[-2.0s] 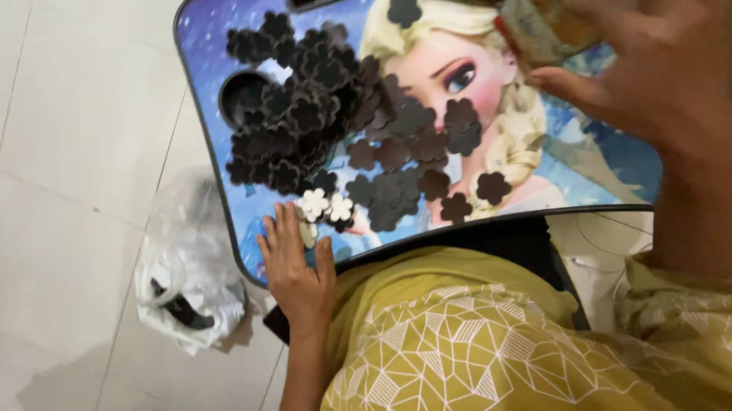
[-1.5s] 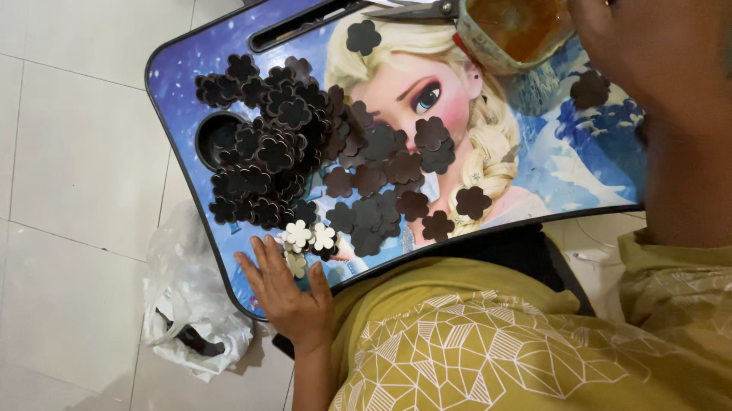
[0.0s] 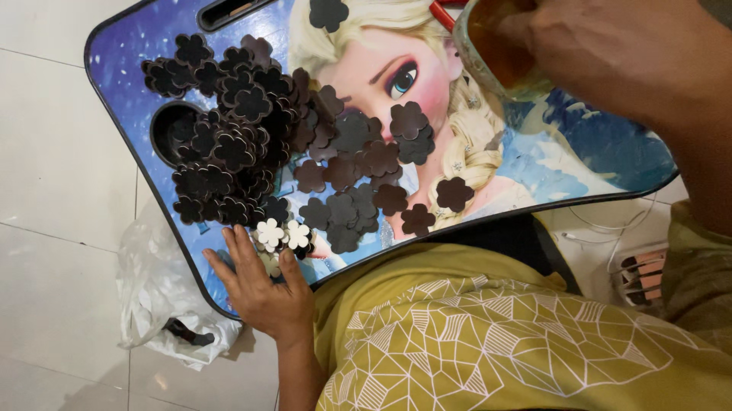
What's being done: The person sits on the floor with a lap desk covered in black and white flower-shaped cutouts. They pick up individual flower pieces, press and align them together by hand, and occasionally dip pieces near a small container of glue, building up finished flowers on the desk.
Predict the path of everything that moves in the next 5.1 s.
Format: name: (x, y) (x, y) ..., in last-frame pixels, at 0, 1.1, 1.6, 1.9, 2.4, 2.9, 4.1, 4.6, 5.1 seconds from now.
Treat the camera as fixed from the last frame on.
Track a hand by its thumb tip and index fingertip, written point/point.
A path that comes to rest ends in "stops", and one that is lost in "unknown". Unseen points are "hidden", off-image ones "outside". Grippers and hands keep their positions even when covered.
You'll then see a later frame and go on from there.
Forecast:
small glue container: (507, 48) (514, 50) (525, 54) (531, 57) (543, 62) hidden hidden hidden hidden
white-and-black flower cutout: (270, 234) (270, 234) (270, 234) (270, 234) (263, 251) (361, 260) (381, 266) (388, 270) (404, 285)
left hand: (283, 246)/(239, 227) (286, 248)/(242, 229) (267, 258)/(229, 243) (289, 247)/(259, 234) (280, 242)/(260, 236) (359, 258)/(343, 221) (377, 264)/(367, 223) (381, 267)/(375, 226) (400, 271)/(401, 228)
right hand: (556, 40)/(523, 31) (584, 64)/(558, 60) unknown

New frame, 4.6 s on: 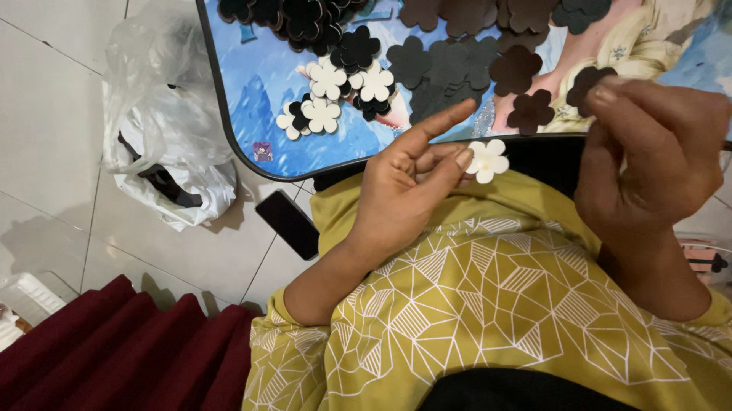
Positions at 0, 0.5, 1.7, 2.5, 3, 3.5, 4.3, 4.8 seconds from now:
white-and-black flower cutout: (487, 160) (500, 183) (582, 99) (582, 90) (593, 75) (553, 109) (499, 149) (497, 146)
dark brown flower cutout: (428, 103) (428, 103) hidden (433, 105) (443, 113) (476, 126) (489, 145) (492, 141)
left hand: (462, 159)/(467, 108) (482, 171)/(496, 122) (446, 82)/(436, 59) (442, 113)/(423, 98) (418, 102)/(431, 95) (452, 123)/(472, 96) (469, 142)/(494, 122) (469, 144)/(485, 110)
right hand: (591, 123)/(582, 95) (518, 170)/(553, 133) (608, 112)/(649, 69) (607, 107)/(648, 67) (615, 97)/(657, 49) (580, 108)/(610, 59) (526, 141)/(535, 78) (521, 141)/(533, 78)

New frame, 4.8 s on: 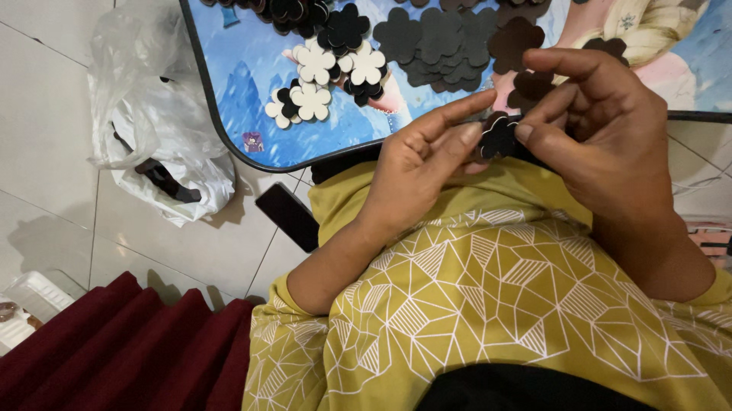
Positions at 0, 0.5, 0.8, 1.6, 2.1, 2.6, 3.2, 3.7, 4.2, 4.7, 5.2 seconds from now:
white-and-black flower cutout: (500, 136) (495, 136) (493, 133) (494, 133) (502, 129) (498, 130) (490, 130) (500, 135) (517, 148) outside hidden
dark brown flower cutout: (494, 130) (493, 131) (491, 129) (493, 129) (502, 124) (498, 125) (490, 127) (500, 131) (517, 145) outside hidden
left hand: (471, 134)/(487, 98) (475, 141)/(481, 94) (474, 140)/(478, 92) (475, 139)/(473, 86) (490, 155)/(472, 79) (489, 147)/(474, 76) (484, 139)/(467, 80) (493, 146)/(480, 89) (502, 147)/(499, 88) (305, 15)/outside (327, 40)/outside
right hand: (525, 129)/(537, 63) (516, 128)/(529, 66) (513, 133)/(530, 64) (513, 133)/(533, 62) (526, 124)/(548, 44) (525, 130)/(543, 53) (493, 161)/(518, 55) (506, 161)/(521, 63) (501, 160)/(532, 47) (539, 159)/outside outside

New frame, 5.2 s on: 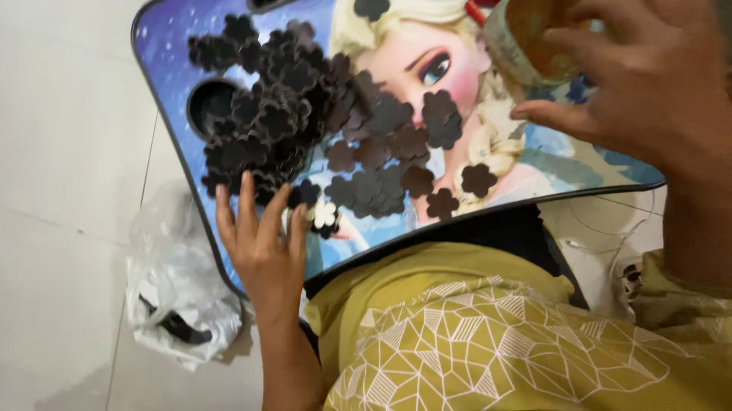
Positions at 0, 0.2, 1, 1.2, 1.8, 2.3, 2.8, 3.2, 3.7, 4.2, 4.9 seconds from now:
white-and-black flower cutout: hidden hidden hidden hidden hidden hidden hidden (314, 216) (380, 247) (398, 251) (399, 252)
left hand: (299, 209)/(286, 190) (304, 206)/(291, 186) (308, 206)/(295, 185) (316, 208)/(297, 190) (360, 199)/(346, 183) (318, 208)/(304, 200) (335, 201)/(311, 185) (322, 196)/(309, 189) (372, 233)/(377, 235) (392, 239)/(393, 238) (390, 239)/(396, 242)
right hand: (531, 115)/(562, 48) (515, 113)/(548, 33) (527, 118)/(574, 46) (531, 133)/(582, 62) (538, 189)/(547, 142) (508, 233)/(480, 182) (462, 264)/(447, 207) (446, 276)/(427, 225) (430, 259)/(409, 253) (426, 262)/(403, 252) (447, 252)/(431, 250)

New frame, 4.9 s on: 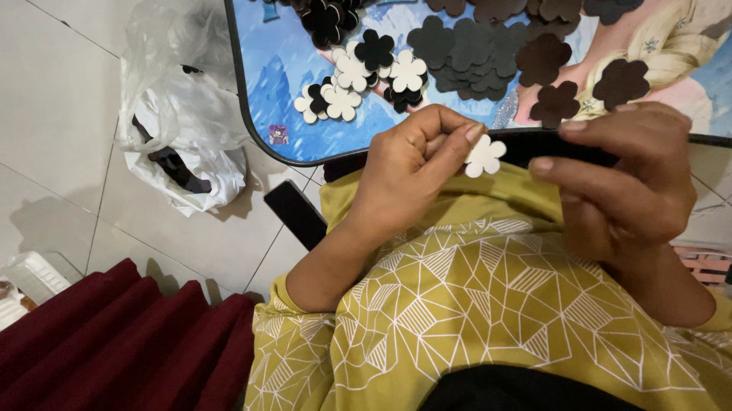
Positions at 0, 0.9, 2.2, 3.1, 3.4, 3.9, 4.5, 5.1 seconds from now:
white-and-black flower cutout: (484, 155) (488, 161) (559, 132) (521, 163) (513, 167) (511, 168) (510, 168) (507, 161)
dark brown flower cutout: hidden hidden (447, 3) (497, 159) (504, 162) (506, 165) (509, 165) (506, 157)
left hand: (473, 135)/(475, 142) (478, 139)/(482, 144) outside (482, 153)/(508, 130) (489, 158)/(511, 120) (488, 159)/(508, 115) (495, 163)/(508, 108) (493, 165)/(498, 102)
right hand: (552, 173)/(532, 165) (536, 186)/(543, 186) (588, 139)/(639, 99) (555, 162)/(573, 98) (547, 167)/(558, 100) (544, 168)/(558, 98) (539, 166)/(553, 99) (545, 159)/(562, 93)

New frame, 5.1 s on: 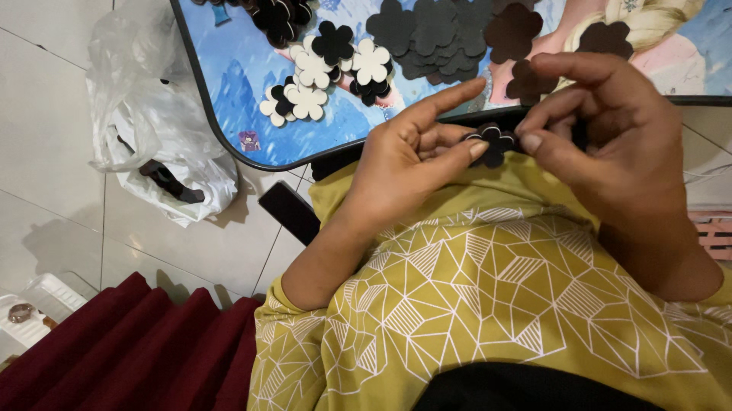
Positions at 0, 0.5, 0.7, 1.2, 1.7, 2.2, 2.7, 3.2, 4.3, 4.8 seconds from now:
white-and-black flower cutout: (492, 146) (492, 146) (492, 149) (491, 148) (494, 145) (502, 133) (504, 133) (502, 127) (286, 2) (286, 2)
dark brown flower cutout: (491, 142) (491, 141) (491, 145) (490, 143) (493, 142) (501, 130) (503, 130) (502, 125) (286, 2) (286, 2)
left hand: (477, 151)/(478, 83) (479, 151)/(481, 84) (488, 149)/(487, 80) (484, 146)/(487, 87) (487, 145)/(484, 78) (490, 160)/(483, 79) (490, 157)/(485, 85) (486, 152)/(485, 83) (245, 4)/outside (311, 55)/(288, 16)
right hand: (530, 140)/(543, 69) (519, 146)/(532, 76) (515, 147)/(528, 82) (515, 147)/(528, 78) (524, 143)/(538, 70) (534, 125)/(556, 53) (536, 125)/(558, 53) (511, 149)/(543, 55) outside outside

